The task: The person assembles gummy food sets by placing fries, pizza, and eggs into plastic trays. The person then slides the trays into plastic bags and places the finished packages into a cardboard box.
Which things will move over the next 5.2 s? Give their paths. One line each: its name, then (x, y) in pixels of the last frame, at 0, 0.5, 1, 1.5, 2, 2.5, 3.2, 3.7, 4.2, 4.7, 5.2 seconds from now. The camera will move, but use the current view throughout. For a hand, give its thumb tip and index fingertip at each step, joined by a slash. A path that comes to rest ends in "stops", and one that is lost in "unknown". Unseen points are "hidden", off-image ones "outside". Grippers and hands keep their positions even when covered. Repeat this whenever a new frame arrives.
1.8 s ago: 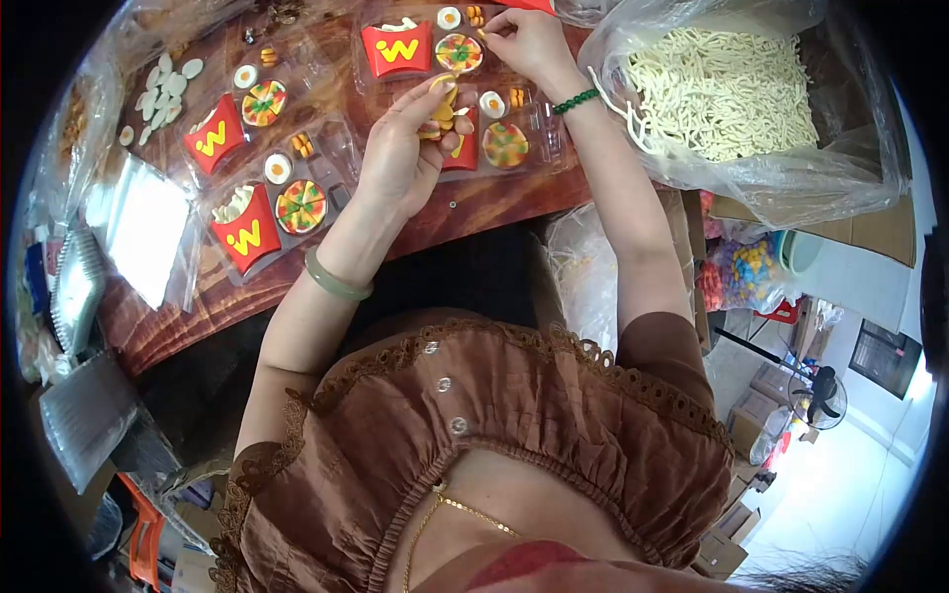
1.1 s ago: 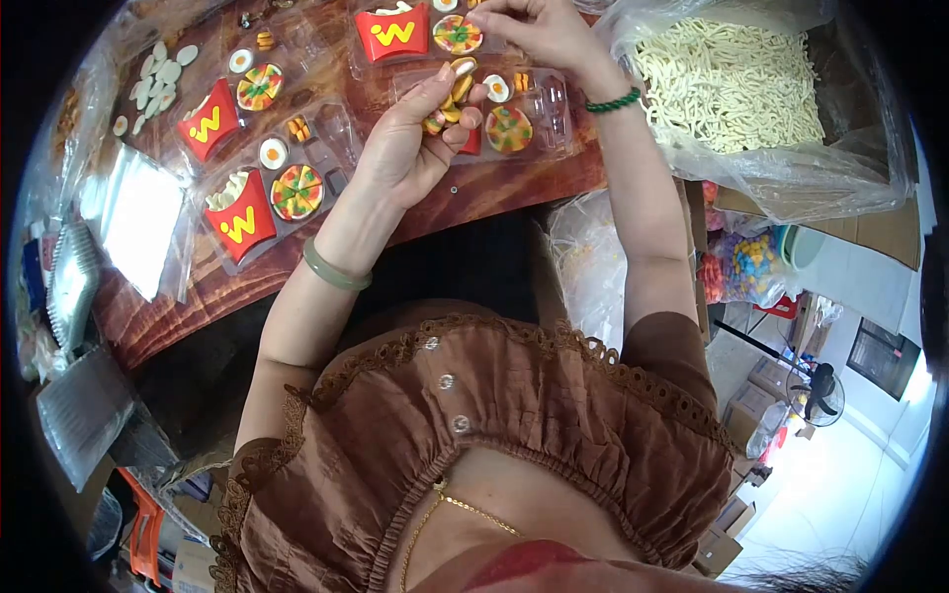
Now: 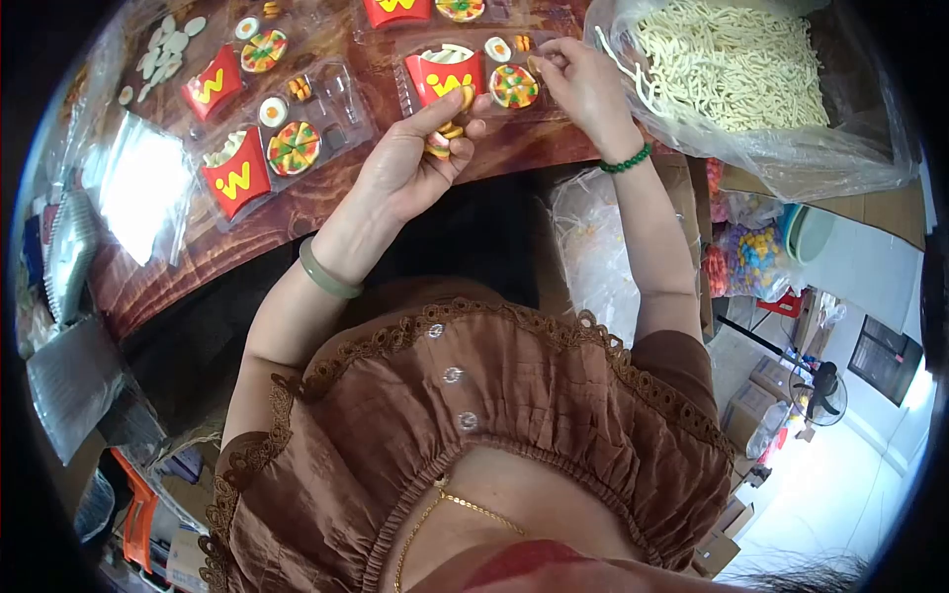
bunch of yellow hot dog gummies: (448, 127) (323, 107) (245, 122) (235, 137) (252, 148) (297, 207) (311, 191) outside outside stops
small hot dog gummy: hidden (381, 84) (294, 78) (275, 20) hidden hidden (277, 20) stops
small hot dog gummy: hidden hidden hidden hidden (276, 116) (295, 101) stops
left hand: (451, 93)/(474, 96) (322, 79)/(344, 71) (237, 80)/(265, 78) (236, 114)/(265, 91) (252, 119)/(279, 90) (301, 171)/(317, 147) (311, 163)/(326, 143) outside outside outside outside
right hand: (530, 63)/(535, 57) (361, 77)/(340, 76) (265, 85)/(242, 78) (246, 41)/(243, 34) (283, 105)/(275, 99) (308, 106)/(303, 90) (302, 94)/(311, 84) (391, 14)/outside outside outside outside

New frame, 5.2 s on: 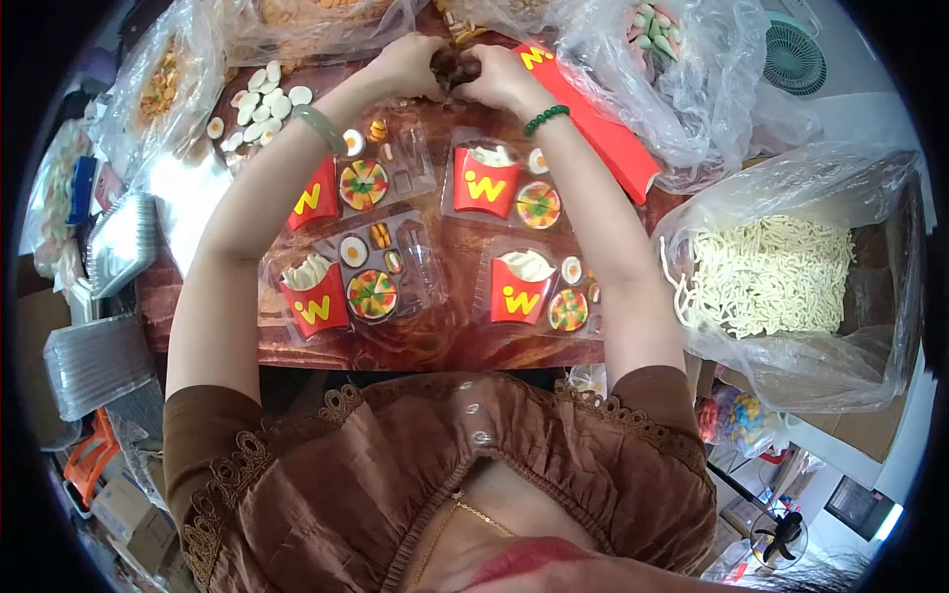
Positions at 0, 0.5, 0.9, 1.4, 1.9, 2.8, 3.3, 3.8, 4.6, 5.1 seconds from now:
bunch of brown cola bottle gummies: (454, 67) (423, 41) (431, 70) (402, 227) (375, 306) (362, 341) (358, 345) (365, 349) (367, 328) (364, 323)
left hand: (430, 95)/(439, 51) (411, 17)/(435, 18) (407, 48)/(434, 41) (378, 191)/(410, 188) (352, 281)/(390, 278) (342, 321)/(371, 306) (338, 323)/(369, 314) (345, 323)/(384, 314) (345, 301)/(373, 294) (342, 291)/(373, 290)
right hand: (456, 87)/(461, 63) (429, 42)/(434, 28) (468, 75)/(471, 55) (458, 188)/(458, 162) (429, 279)/(426, 253) (404, 315)/(406, 301) (412, 300)/(415, 286) (397, 325)/(394, 313) (383, 319)/(364, 301) (384, 311)/(372, 295)

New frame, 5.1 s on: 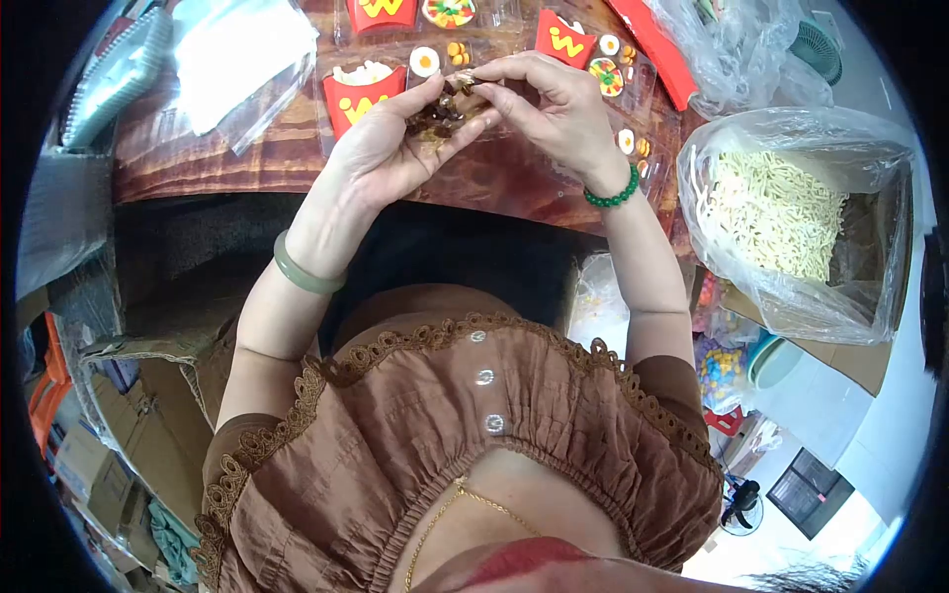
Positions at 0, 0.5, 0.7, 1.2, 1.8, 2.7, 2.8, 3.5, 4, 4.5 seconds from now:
bunch of brown cola bottle gummies: (442, 116) (426, 121) (431, 117) (429, 114) (436, 121) (514, 121) (516, 123) (576, 158) (579, 193) (595, 196)
brown cola bottle gummy: (464, 82) (492, 17) (492, 18) (492, 21) (485, 24) (492, 28) stops
brown cola bottle gummy: hidden hidden hidden hidden hidden (531, 98) (556, 88) (634, 140) (641, 189) hidden
left hand: (429, 73)/(466, 79) (417, 76)/(462, 79) (419, 77)/(462, 80) (419, 75)/(457, 78) (427, 78)/(465, 81) (508, 79)/(544, 83) (520, 82)/(557, 84) (594, 135)/(612, 119) (598, 171)/(610, 170) (601, 161)/(629, 174)
right hand: (490, 90)/(480, 71) (489, 8)/outside (514, 1)/outside (513, 3)/outside (484, 6)/outside (581, 71)/(570, 54) (596, 79)/(585, 61) (658, 164)/(650, 156) (642, 193)/(644, 191) (652, 205)/(653, 194)

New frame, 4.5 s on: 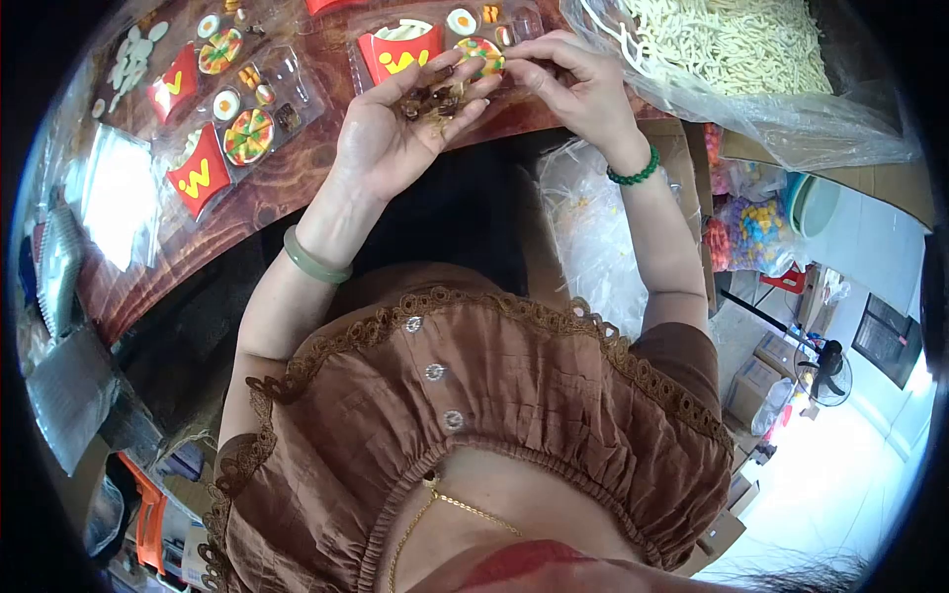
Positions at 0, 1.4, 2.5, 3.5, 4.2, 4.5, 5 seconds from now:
bunch of brown cola bottle gummies: (434, 102) (412, 78) outside hidden hidden hidden outside
left hand: (414, 64)/(463, 55) (404, 31)/(447, 31) unknown
right hand: (512, 72)/(506, 58) outside outside unknown

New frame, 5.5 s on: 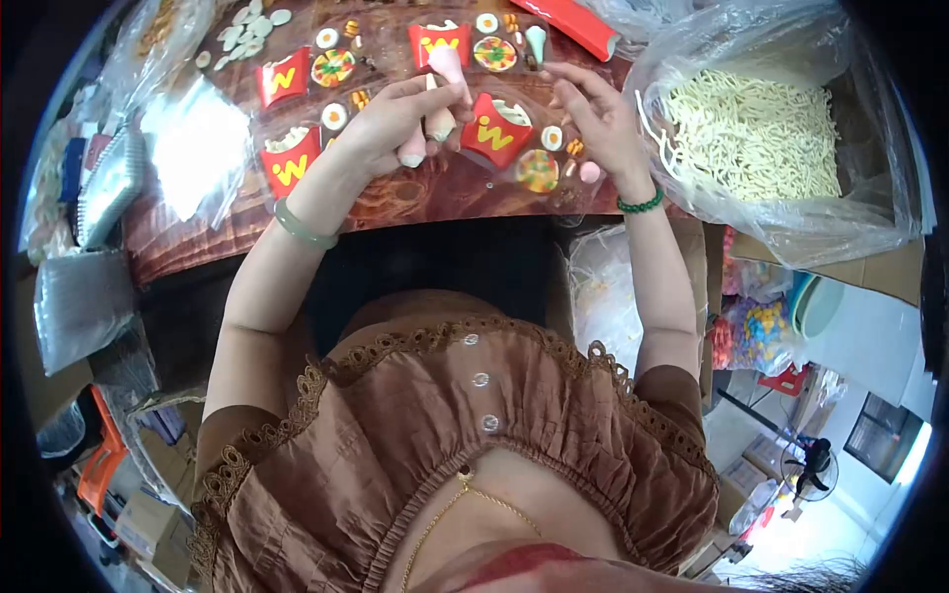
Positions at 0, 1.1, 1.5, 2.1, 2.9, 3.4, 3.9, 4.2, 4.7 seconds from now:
pink ice cream cone candy: (448, 65) (384, 43) (364, 37) stops
cream ice cream cone candy: (437, 116) (361, 120) (388, 106) (388, 82) (394, 114) stops
pink and white ice cream cone candy: (411, 147) (320, 177) (290, 174) (274, 181) hidden hidden hidden hidden hidden
left hand: (460, 85)/(466, 99) (362, 123)/(355, 94) (292, 101)/(330, 104) (265, 116)/(301, 107) outside (432, 40)/(434, 18) (151, 295)/(180, 264) (211, 368)/(166, 340) (139, 232)/(114, 221)
right hand: (550, 97)/(541, 74) (371, 54)/(371, 46) (396, 85)/(398, 83) (401, 69)/(408, 72) (555, 236)/(556, 173) (579, 198)/(588, 149) (162, 337)/(127, 284) (93, 298)/(118, 322) (108, 207)/(120, 179)

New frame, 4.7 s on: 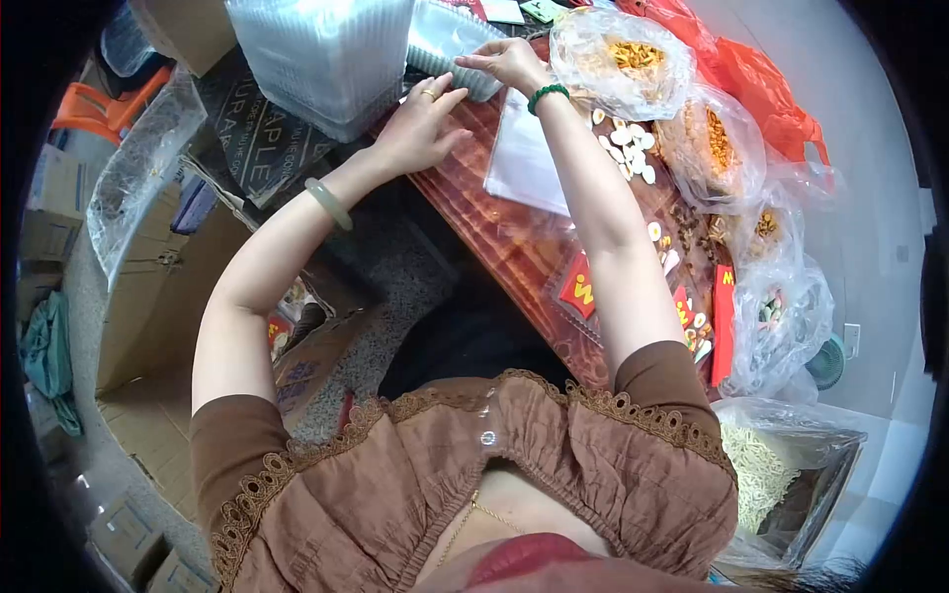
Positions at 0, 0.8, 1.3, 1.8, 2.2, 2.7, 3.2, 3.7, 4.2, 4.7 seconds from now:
clear plastic tray of gummy food: (596, 294) (596, 294) (596, 294) (590, 293) (585, 293) (585, 304) (576, 300) (575, 296) (578, 288) (570, 278)
clear plastic tray lid: (449, 42) (560, 85) (614, 299) (603, 301) (598, 301) (598, 312) (589, 309) (588, 307) (590, 296) (581, 290)
clear flat plastic bag: (531, 156) (531, 156) (531, 156) (531, 156) (539, 169) (534, 172) (536, 181) (531, 181) (539, 189) (543, 205)
left hand: (463, 135)/(463, 91) (482, 89)/(454, 40) (592, 258)/(588, 232) (536, 228)/(545, 207) (555, 210)/(555, 185) (542, 216)/(544, 207) (548, 240)/(544, 224) (545, 228)/(543, 211) (554, 244)/(553, 229) (535, 269)/(540, 261)
right hand: (456, 64)/(474, 62) (579, 57)/(582, 50) (615, 333)/(653, 263) (584, 339)/(623, 278) (570, 334)/(608, 274) (580, 340)/(603, 285) (575, 338)/(591, 284) (581, 331)/(593, 278) (574, 320)/(592, 263) (557, 314)/(592, 259)

